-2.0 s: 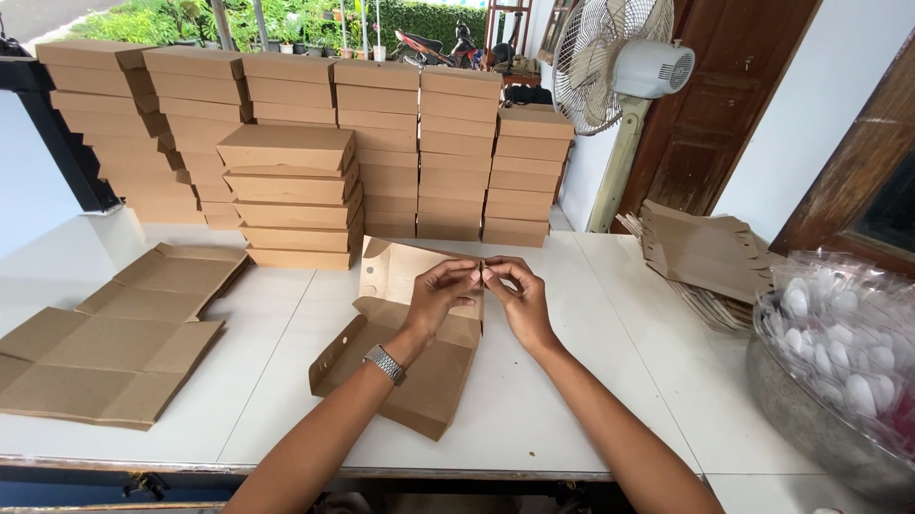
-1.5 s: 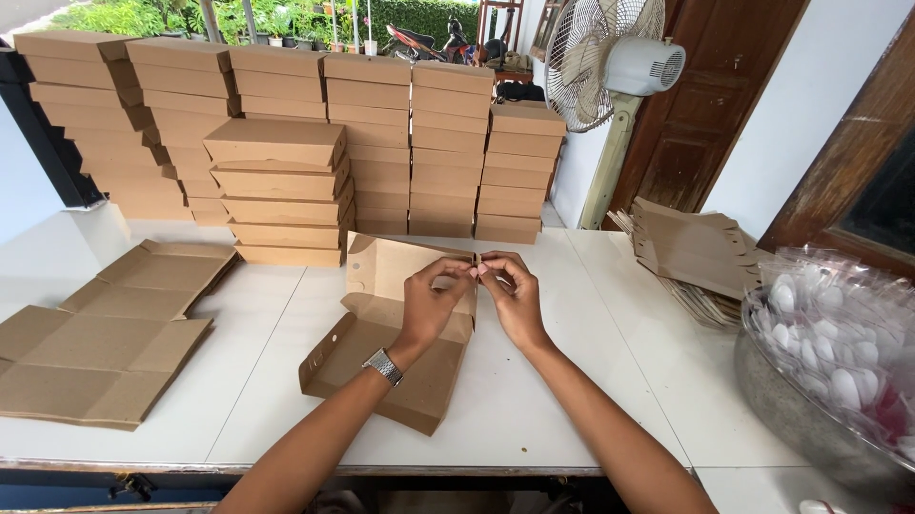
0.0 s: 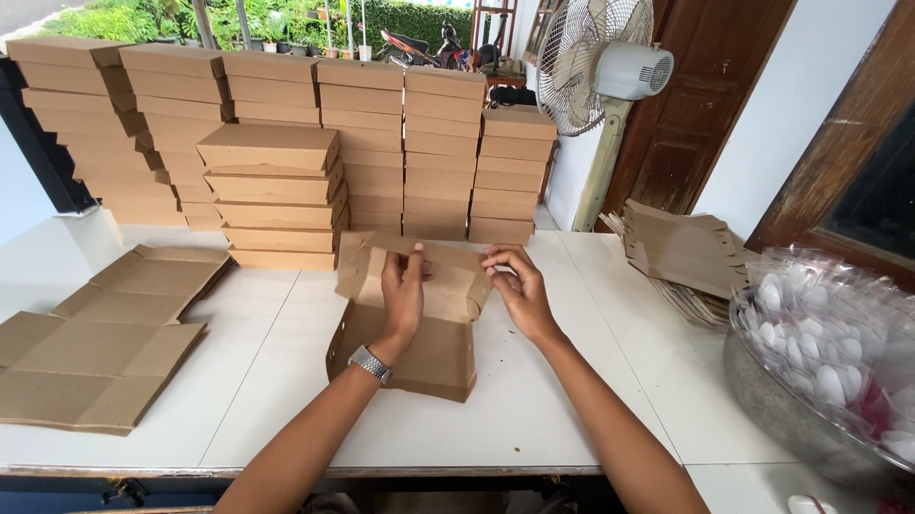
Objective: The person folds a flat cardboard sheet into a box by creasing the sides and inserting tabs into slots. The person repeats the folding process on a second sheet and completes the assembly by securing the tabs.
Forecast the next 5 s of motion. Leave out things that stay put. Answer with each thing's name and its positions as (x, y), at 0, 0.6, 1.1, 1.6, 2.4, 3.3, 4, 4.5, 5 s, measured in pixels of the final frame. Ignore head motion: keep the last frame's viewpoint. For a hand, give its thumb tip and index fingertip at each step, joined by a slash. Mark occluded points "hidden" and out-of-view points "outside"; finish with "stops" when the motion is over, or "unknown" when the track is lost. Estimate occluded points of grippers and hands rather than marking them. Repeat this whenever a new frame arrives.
brown cardboard box blank: (412, 314) (399, 302) (424, 276) (417, 259) stops
left hand: (421, 246)/(420, 254) (467, 289)/(459, 280) (482, 293)/(468, 298) (475, 283)/(481, 275) (484, 287)/(474, 290) (473, 284)/(469, 274) (478, 289)/(472, 286) (474, 284)/(467, 282) (478, 285)/(479, 270)
right hand: (491, 270)/(484, 264) (476, 273)/(473, 278) (476, 288)/(475, 271) (487, 270)/(486, 267) (492, 270)/(488, 283) (486, 264)/(487, 283) stops

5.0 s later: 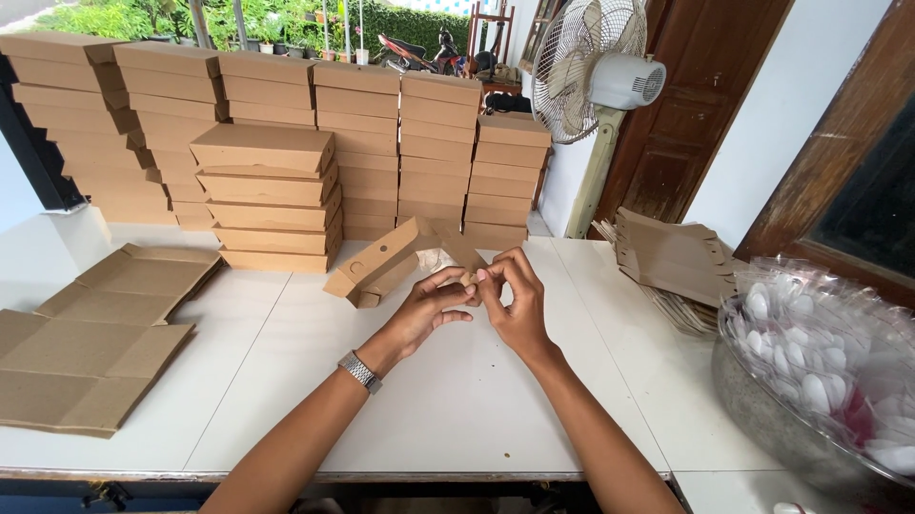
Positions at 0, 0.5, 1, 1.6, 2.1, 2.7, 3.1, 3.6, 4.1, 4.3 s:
brown cardboard box blank: (410, 260) (410, 259) (410, 259) (412, 258) (413, 258) (409, 259) (409, 258) (410, 257) (424, 264) (424, 288)
left hand: (475, 291)/(476, 276) (470, 291)/(472, 276) (470, 291)/(472, 277) (466, 283)/(471, 275) (470, 290)/(471, 278) (469, 292)/(470, 291) (467, 291)/(468, 280) (467, 285)/(464, 277) (467, 306)/(484, 259) (463, 295)/(469, 291)
right hand: (484, 270)/(488, 287) (481, 271)/(487, 288) (480, 272)/(486, 289) (479, 273)/(485, 289) (478, 277)/(481, 290) (471, 277)/(477, 290) (470, 278)/(478, 291) (470, 278)/(474, 285) (491, 262)/(508, 242) (524, 251)/(521, 241)

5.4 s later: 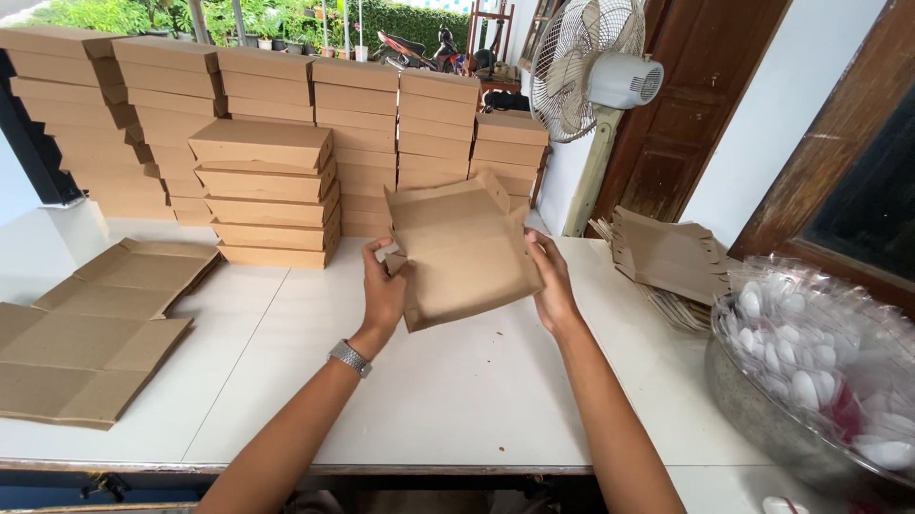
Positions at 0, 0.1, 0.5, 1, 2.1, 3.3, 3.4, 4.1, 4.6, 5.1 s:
brown cardboard box blank: (457, 250) (459, 249) (440, 278) (442, 281) (442, 281) (443, 289) (444, 284) (442, 272) (442, 282) (444, 283)
left hand: (406, 266)/(387, 242) (408, 259)/(404, 238) (388, 264)/(384, 266) (390, 262)/(396, 258) (394, 269)/(393, 270) (395, 287)/(396, 283) (397, 283)/(396, 278) (393, 277)/(384, 276) (394, 287)/(387, 278) (391, 284)/(381, 278)
right hand: (531, 232)/(526, 231) (515, 243)/(522, 224) (485, 270)/(486, 257) (486, 264)/(495, 251) (486, 275)/(488, 262) (494, 291)/(491, 285) (495, 291)/(493, 285) (492, 281)/(498, 280) (490, 290)/(489, 284) (483, 291)/(488, 292)

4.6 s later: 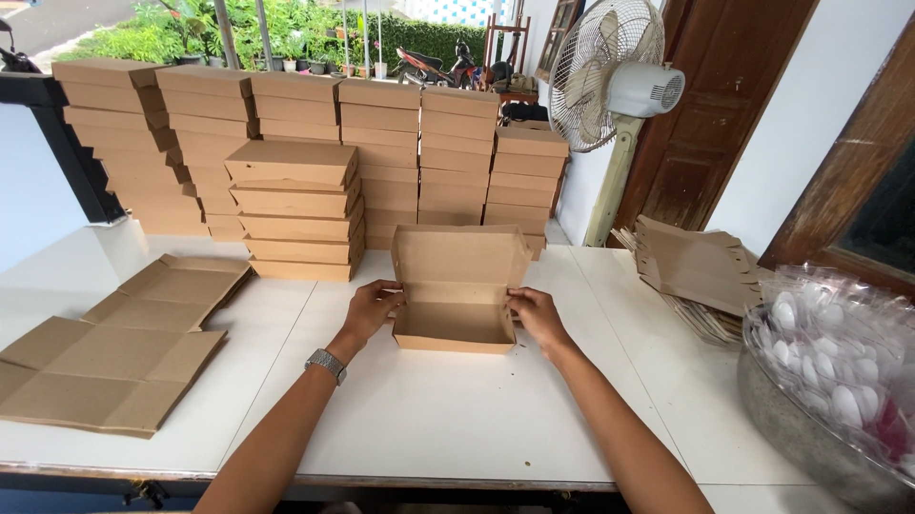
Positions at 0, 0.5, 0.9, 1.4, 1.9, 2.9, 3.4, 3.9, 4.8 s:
left hand: (409, 296)/(403, 288) (406, 294)/(397, 288) (410, 296)/(403, 291) (382, 262)/(377, 281) (398, 261)/(376, 273) (399, 301)/(400, 287) stops

